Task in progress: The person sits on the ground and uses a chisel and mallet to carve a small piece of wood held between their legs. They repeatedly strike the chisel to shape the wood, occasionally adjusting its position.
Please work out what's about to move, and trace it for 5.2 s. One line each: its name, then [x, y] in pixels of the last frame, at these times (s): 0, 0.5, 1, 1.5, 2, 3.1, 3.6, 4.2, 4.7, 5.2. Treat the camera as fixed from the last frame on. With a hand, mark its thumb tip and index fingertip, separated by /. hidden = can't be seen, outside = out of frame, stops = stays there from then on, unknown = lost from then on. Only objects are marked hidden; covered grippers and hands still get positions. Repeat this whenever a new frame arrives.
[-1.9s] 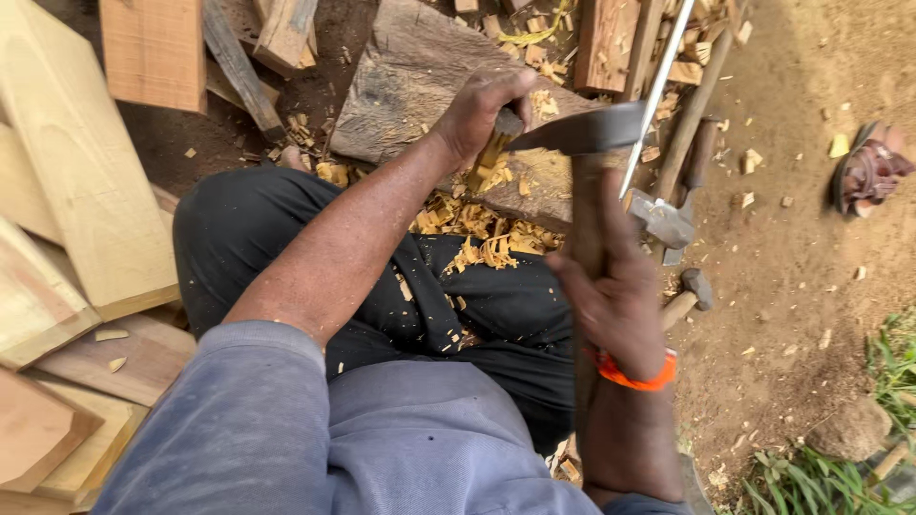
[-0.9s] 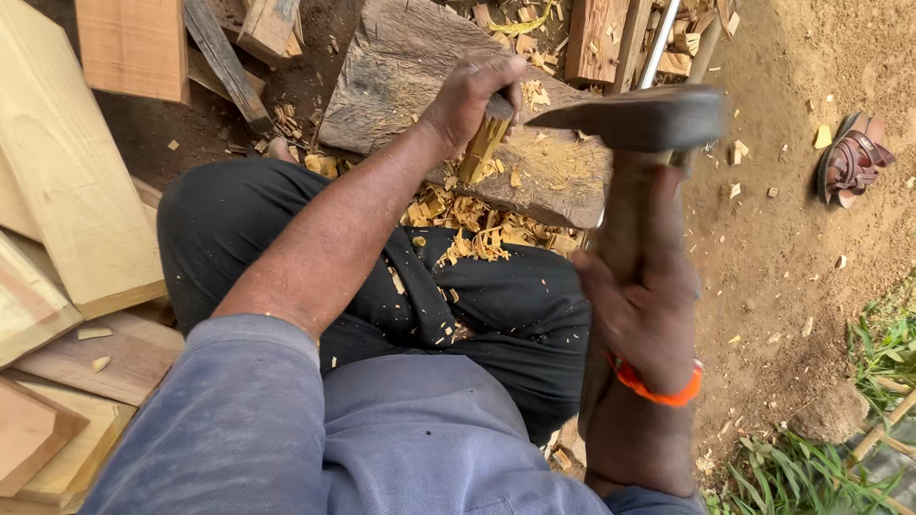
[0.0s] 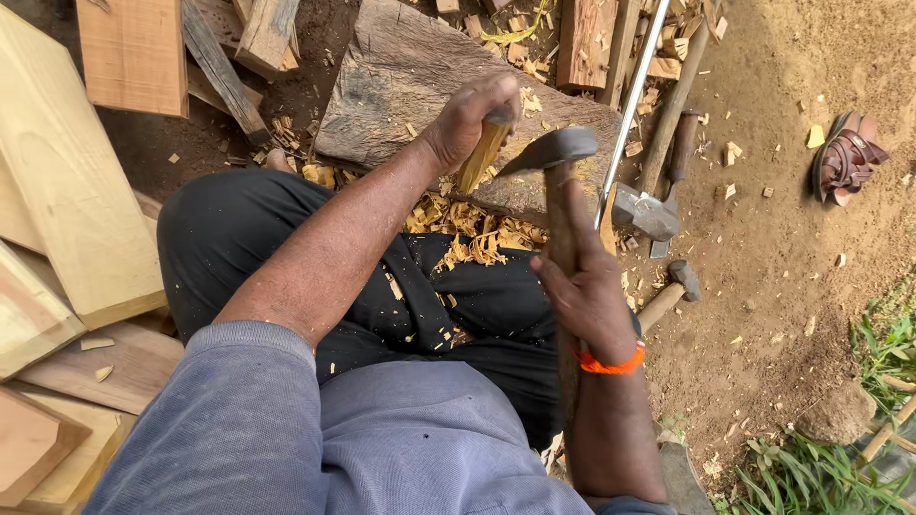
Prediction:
wooden-handled adze: [561, 207] [589, 184] [617, 179] [616, 184] [596, 197] [559, 211] [528, 212] [568, 200] [556, 202] [569, 219]
small yellow wooden peg: [482, 152] [487, 152] [482, 147] [484, 147] [483, 148] [483, 147] [476, 148] [474, 142] [465, 140] [486, 140]
left hand: [516, 92]/[511, 111] [514, 103]/[504, 111] [512, 100]/[502, 109] [514, 100]/[505, 109] [509, 94]/[508, 104] [514, 76]/[509, 114] [509, 65]/[503, 104] [506, 66]/[500, 106] [492, 66]/[493, 98] [507, 54]/[497, 91]
right hand: [541, 264]/[582, 184] [554, 248]/[622, 162] [579, 253]/[659, 174] [572, 255]/[643, 169] [559, 254]/[613, 173] [538, 260]/[578, 180] [515, 258]/[540, 174] [540, 266]/[587, 183] [532, 266]/[568, 188] [541, 267]/[581, 192]

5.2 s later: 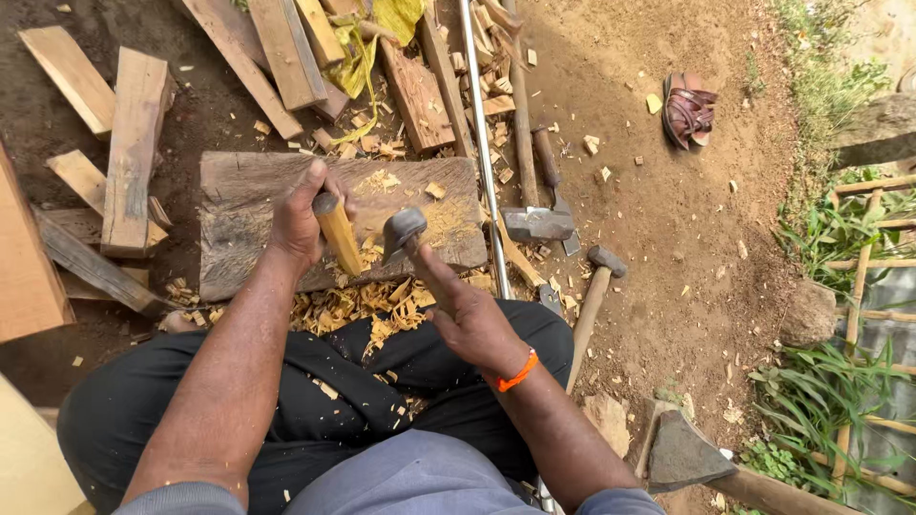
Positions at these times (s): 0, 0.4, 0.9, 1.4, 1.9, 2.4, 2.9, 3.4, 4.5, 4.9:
wooden-handled adze: [429, 269] [420, 267] [419, 271] [453, 243] [451, 245] [426, 253] [395, 270] [398, 267] [454, 245] [488, 249]
small yellow wooden peg: [339, 236] [343, 233] [342, 235] [348, 247] stops
left hand: [318, 167]/[329, 195] [334, 179]/[335, 188] [335, 179]/[347, 193] [347, 199]/[356, 211] [354, 200]/[355, 211] [355, 196]/[355, 208] [359, 197]/[356, 209] [352, 192]/[348, 207] [358, 204]/[360, 210] [359, 202]/[362, 209]
right hand: [430, 318]/[424, 245] [424, 317]/[419, 245] [424, 318]/[420, 246] [440, 304]/[453, 218] [436, 298]/[447, 216] [434, 305]/[436, 230] [413, 313]/[409, 230] [410, 313]/[403, 232] [433, 299]/[444, 211] [459, 303]/[485, 218]

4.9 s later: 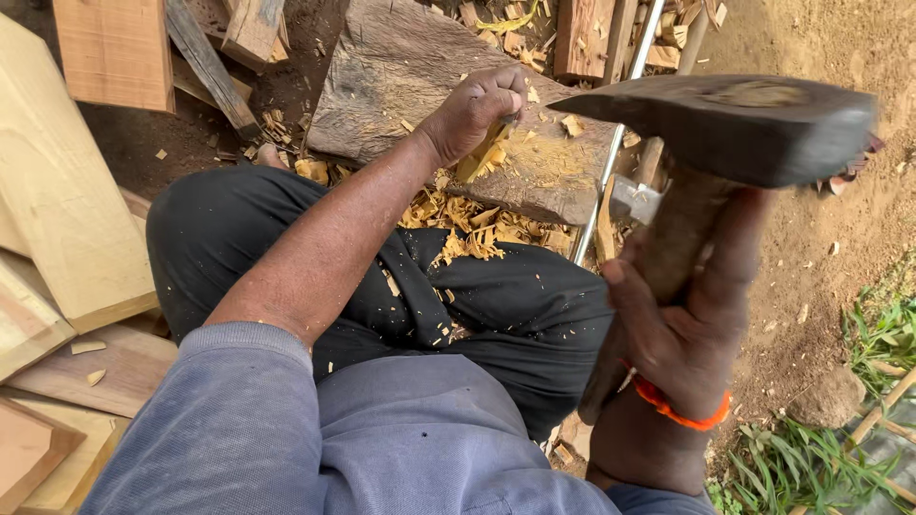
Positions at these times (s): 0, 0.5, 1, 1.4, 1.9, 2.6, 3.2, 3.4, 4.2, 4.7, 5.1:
wooden-handled adze: [684, 226] [671, 222] [570, 197] [648, 193] [644, 216] [597, 192] [523, 212] [531, 204] [647, 230] [646, 229] [676, 248]
small yellow wooden peg: [481, 149] [485, 147] [482, 154] [485, 130] [478, 147] [480, 144] [476, 127] [475, 137] [469, 156] stops
left hand: [516, 101]/[511, 110] [518, 100]/[513, 110] [516, 97]/[509, 109] [516, 68]/[516, 96] [525, 94]/[500, 120] [521, 89]/[504, 111] [509, 44]/[502, 86] [515, 67]/[499, 98] [524, 111]/[494, 123] stops
right hand: [605, 265]/[712, 191] [587, 263]/[686, 178] [544, 248]/[600, 166] [594, 248]/[684, 176] [568, 265]/[660, 185] [553, 248]/[629, 161] [510, 261]/[541, 185] [515, 258]/[547, 180] [579, 264]/[672, 186] [571, 266]/[665, 180] [608, 287]/[736, 212]

